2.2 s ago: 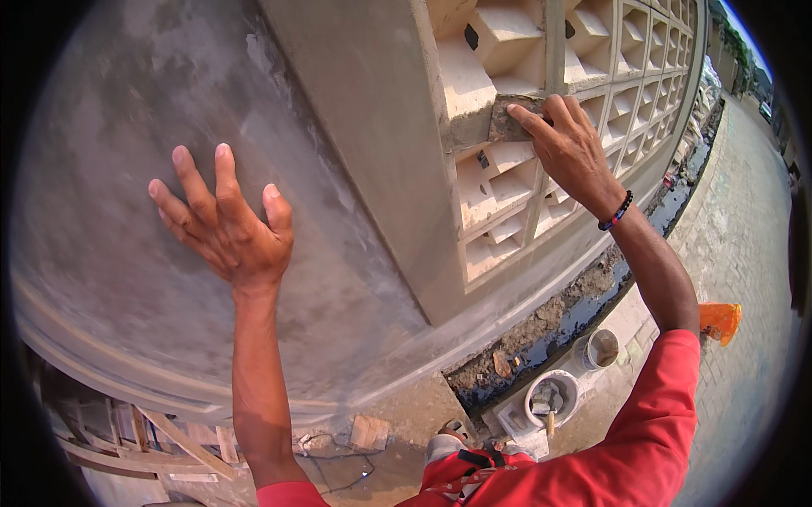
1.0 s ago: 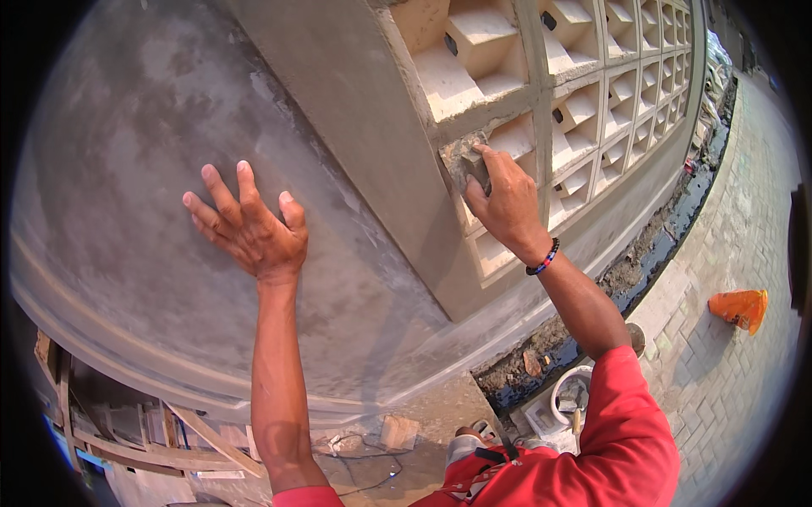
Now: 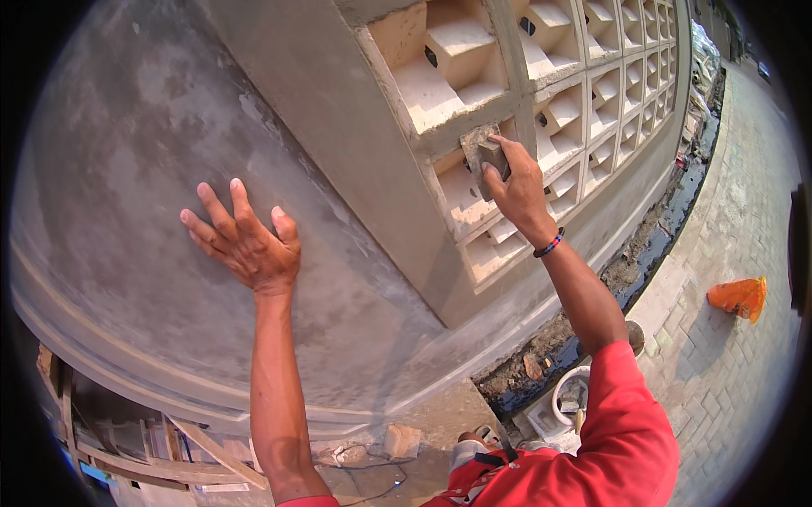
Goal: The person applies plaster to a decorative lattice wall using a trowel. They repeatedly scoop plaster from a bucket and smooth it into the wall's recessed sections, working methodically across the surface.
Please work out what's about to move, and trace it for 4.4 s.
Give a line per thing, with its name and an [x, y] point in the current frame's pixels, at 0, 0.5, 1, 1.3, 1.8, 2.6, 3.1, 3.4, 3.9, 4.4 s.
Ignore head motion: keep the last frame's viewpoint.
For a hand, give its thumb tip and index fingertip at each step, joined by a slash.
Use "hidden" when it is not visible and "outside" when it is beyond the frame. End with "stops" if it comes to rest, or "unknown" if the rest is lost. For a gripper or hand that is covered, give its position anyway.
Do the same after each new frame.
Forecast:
small rectangular plastering trowel: [486, 160] [488, 156] [466, 176] [528, 174] [498, 158] [476, 179] [476, 169] [502, 145] [520, 150] [489, 167]
right hand: [491, 165]/[493, 136] [488, 155]/[498, 135] [472, 169]/[480, 156] [537, 171]/[518, 151] [498, 168]/[503, 137] [485, 186]/[483, 152] [484, 171]/[481, 142] [501, 149]/[500, 122] [520, 151]/[520, 121] [505, 167]/[500, 138]

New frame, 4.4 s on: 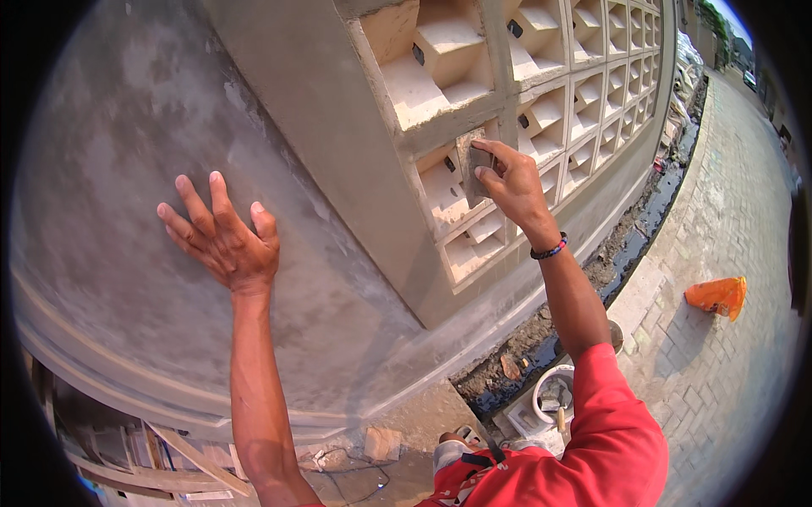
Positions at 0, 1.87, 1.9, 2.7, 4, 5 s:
small rectangular plastering trowel: [475, 166] [455, 173] [466, 164] [481, 160] [523, 148] [460, 159]
right hand: [490, 166]/[486, 138] [470, 161]/[464, 140] [487, 148]/[481, 129] [497, 149]/[492, 127] [529, 150]/[520, 125] [478, 160]/[473, 133]

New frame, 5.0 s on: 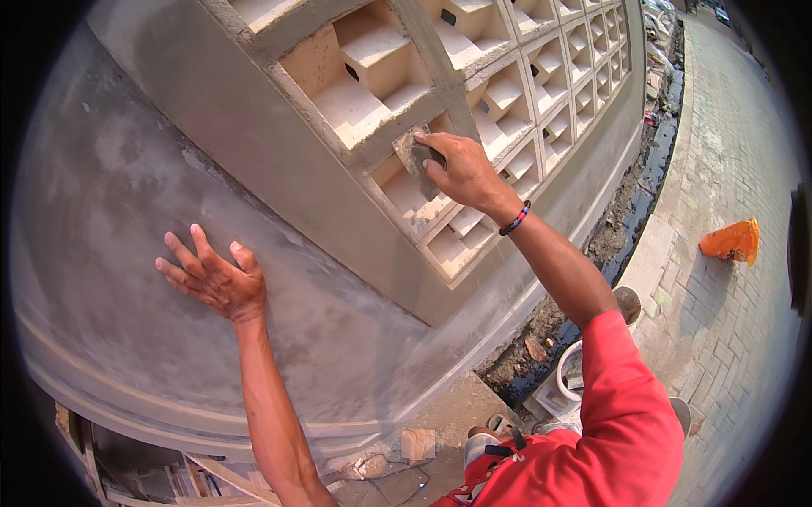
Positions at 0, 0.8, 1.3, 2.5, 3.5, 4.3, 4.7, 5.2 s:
small rectangular plastering trowel: [420, 160] [437, 131] [430, 136] [445, 154] [418, 128] [492, 91] [484, 150] [488, 157]
right hand: [437, 157]/[428, 131] [449, 132]/[445, 109] [441, 130]/[441, 111] [456, 156]/[437, 134] [442, 141]/[412, 137] [497, 106]/[484, 90] [494, 143]/[476, 124] [494, 147]/[476, 129]

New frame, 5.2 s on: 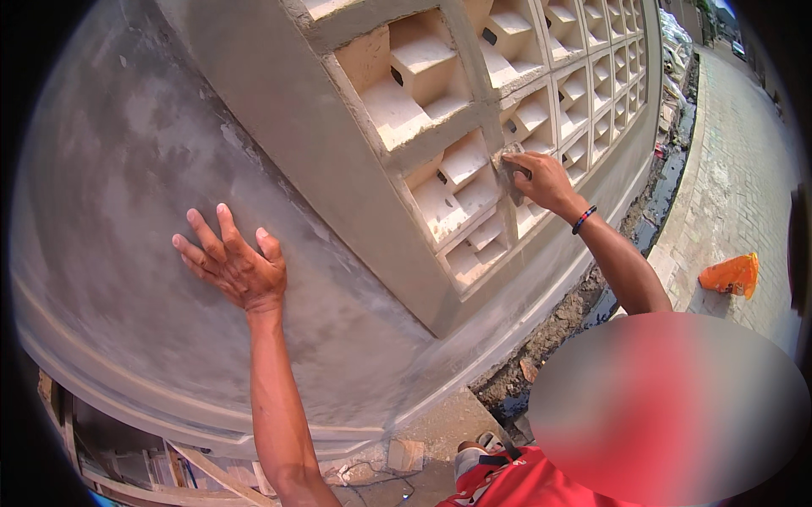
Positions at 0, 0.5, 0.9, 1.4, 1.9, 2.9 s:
small rectangular plastering trowel: [511, 175] [516, 153] [510, 161] [513, 147] [514, 129] [597, 369]
right hand: [518, 166]/[503, 146] [521, 148]/[505, 125] [519, 154]/[504, 132] [520, 139]/[506, 118] [519, 125]/[505, 105] [599, 367]/[593, 355]

